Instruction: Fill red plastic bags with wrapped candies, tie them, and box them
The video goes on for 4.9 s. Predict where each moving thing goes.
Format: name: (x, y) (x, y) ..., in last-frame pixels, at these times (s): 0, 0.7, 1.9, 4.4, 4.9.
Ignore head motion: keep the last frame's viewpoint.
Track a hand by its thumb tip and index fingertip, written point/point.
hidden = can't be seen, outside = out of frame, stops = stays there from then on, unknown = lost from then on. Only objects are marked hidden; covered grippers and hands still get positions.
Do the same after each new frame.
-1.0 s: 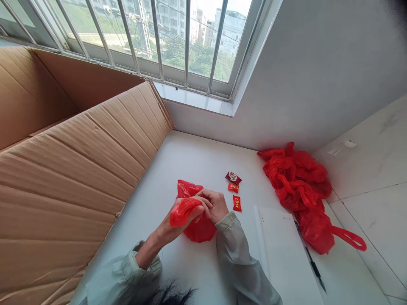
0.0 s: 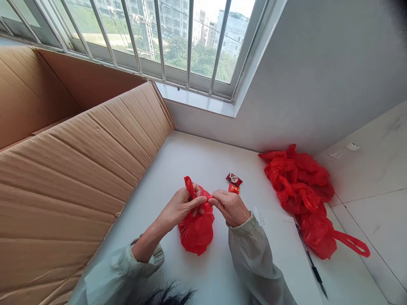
small red plastic bag of candies: (196, 224) (204, 220) (193, 234) hidden hidden
red plastic bag of candies with long loop handles: (301, 197) (301, 197) (301, 197) (301, 197) (309, 191)
left hand: (209, 197)/(198, 202) (205, 211)/(203, 212) (186, 228)/(190, 225) unknown
right hand: (210, 200)/(212, 209) (212, 199)/(203, 198) (213, 227)/(196, 223) (292, 202)/(285, 196) (299, 191)/(297, 187)

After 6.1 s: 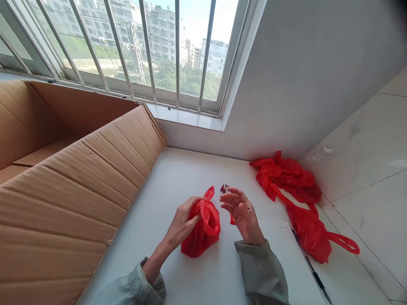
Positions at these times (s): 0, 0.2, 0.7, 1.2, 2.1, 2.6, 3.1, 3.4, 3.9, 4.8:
red plastic bag of candies with long loop handles: (202, 229) (205, 221) (202, 208) (204, 211) (199, 221) (200, 209) (206, 218) (196, 214) (195, 207) (191, 224)
red snack packet with gold characters: hidden hidden hidden hidden hidden hidden hidden hidden (201, 209) (200, 219)
left hand: (205, 211)/(210, 205) (208, 204)/(211, 199) (189, 195)/(187, 193) (189, 198)/(213, 195) (185, 208)/(203, 208) (181, 182)/(175, 183) (194, 196)/(205, 183) (174, 179)/(175, 182) (156, 177)/(162, 159) (164, 212)/(170, 220)
right hand: (234, 207)/(225, 192) (216, 210)/(214, 197) (224, 201)/(223, 202) (213, 200)/(214, 201) (207, 208)/(203, 207) (232, 196)/(232, 197) (223, 211)/(224, 216) (223, 214)/(214, 223) (224, 219)/(224, 188) (229, 243)/(216, 223)

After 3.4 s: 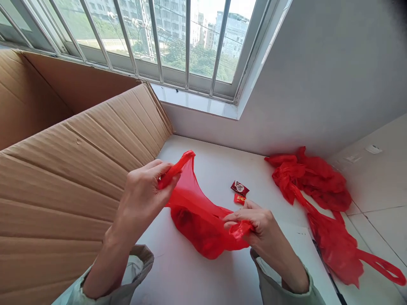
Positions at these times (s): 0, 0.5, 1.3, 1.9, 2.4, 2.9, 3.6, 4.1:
red plastic bag of candies with long loop handles: (203, 220) (201, 212) (196, 225) (201, 218) stops
red snack packet with gold characters: hidden (209, 215) (206, 220) (214, 213) (211, 212) (222, 213) (223, 214) (218, 209)
left hand: (178, 175)/(178, 179) (153, 174)/(162, 150) (166, 211)/(173, 220) unknown
right hand: (235, 221)/(224, 230) (234, 223)/(237, 187) (238, 250)/(225, 225) (230, 228)/(233, 230) (211, 211)/(216, 202) (227, 202)/(231, 201) (230, 205)/(228, 206) (228, 199)/(227, 190)

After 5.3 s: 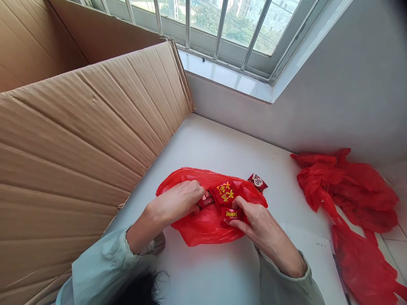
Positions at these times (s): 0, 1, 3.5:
small red candy with yellow lettering: (231, 215) (212, 214) (212, 214)
left hand: (194, 205)/(197, 208) (206, 199)/(207, 195) unknown
right hand: (235, 220)/(236, 217) (239, 214)/(232, 208) (232, 211)/(229, 190)

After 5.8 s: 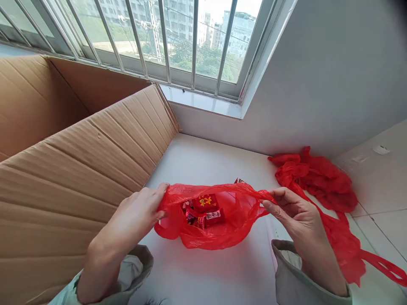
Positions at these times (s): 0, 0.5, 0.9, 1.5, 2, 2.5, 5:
red plastic bag of candies with long loop handles: (210, 216) (218, 231) (224, 220) (207, 188) (209, 194) (210, 198) (223, 238)
red snack packet with gold characters: (207, 208) (213, 225) hidden hidden hidden hidden hidden
left hand: (172, 205)/(172, 197) (183, 158)/(176, 144) (186, 178)/(167, 131) (192, 170)/(173, 148) (215, 162)/(200, 147) (197, 175)/(190, 184) (229, 214)/(226, 234)
right hand: (265, 201)/(264, 199) (309, 184)/(305, 181) (331, 190)/(333, 187) (249, 180)/(254, 167) (231, 172)/(230, 170) (240, 179)/(247, 189) (241, 203)/(235, 187)

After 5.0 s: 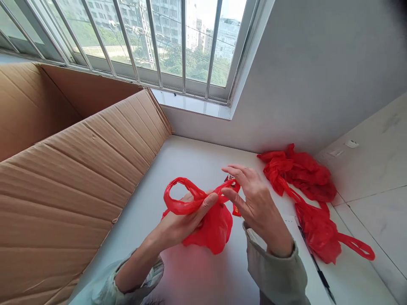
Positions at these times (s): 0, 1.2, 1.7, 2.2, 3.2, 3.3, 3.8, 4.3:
left hand: (214, 204)/(211, 221) (201, 192)/(205, 202) (208, 198)/(205, 207) (178, 194)/(177, 205) (205, 225)/(204, 189) (209, 216)/(210, 188) (199, 205)/(204, 188) (189, 201)/(196, 190)
right hand: (223, 192)/(219, 179) (217, 192)/(206, 183) (226, 196)/(217, 197) (240, 208)/(224, 212) (217, 210)/(213, 194) (216, 204)/(210, 190) (222, 196)/(213, 190) (228, 194)/(225, 210)

